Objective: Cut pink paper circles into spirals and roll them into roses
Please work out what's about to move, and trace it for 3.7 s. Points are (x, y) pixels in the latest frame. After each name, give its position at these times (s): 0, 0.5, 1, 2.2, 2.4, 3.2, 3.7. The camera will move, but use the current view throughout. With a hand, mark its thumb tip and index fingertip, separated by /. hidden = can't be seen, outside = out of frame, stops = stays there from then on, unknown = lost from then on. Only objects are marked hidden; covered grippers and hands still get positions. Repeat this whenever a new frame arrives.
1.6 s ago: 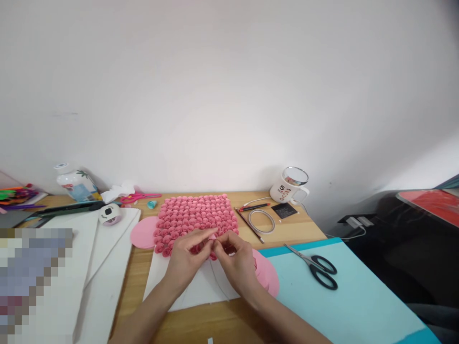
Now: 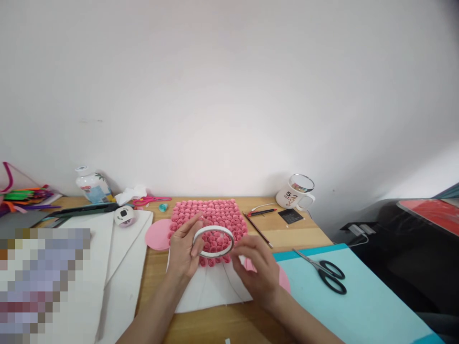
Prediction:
white tape roll: (214, 242) (216, 238) (225, 240) (217, 244) (223, 244) (209, 241) (208, 241)
small pink paper rose: (200, 222) (205, 224) (210, 227) (203, 225) (207, 227) (201, 224) (201, 226)
left hand: (204, 222)/(202, 213) (204, 226)/(204, 216) (210, 232)/(211, 222) (203, 231)/(202, 221) (206, 233)/(207, 222) (201, 230)/(200, 219) (200, 232)/(200, 221)
right hand: (235, 251)/(230, 251) (234, 237)/(231, 226) (230, 249)/(233, 226) (216, 247)/(225, 231) (226, 238)/(231, 224) (217, 242)/(213, 233) (211, 245)/(213, 236)

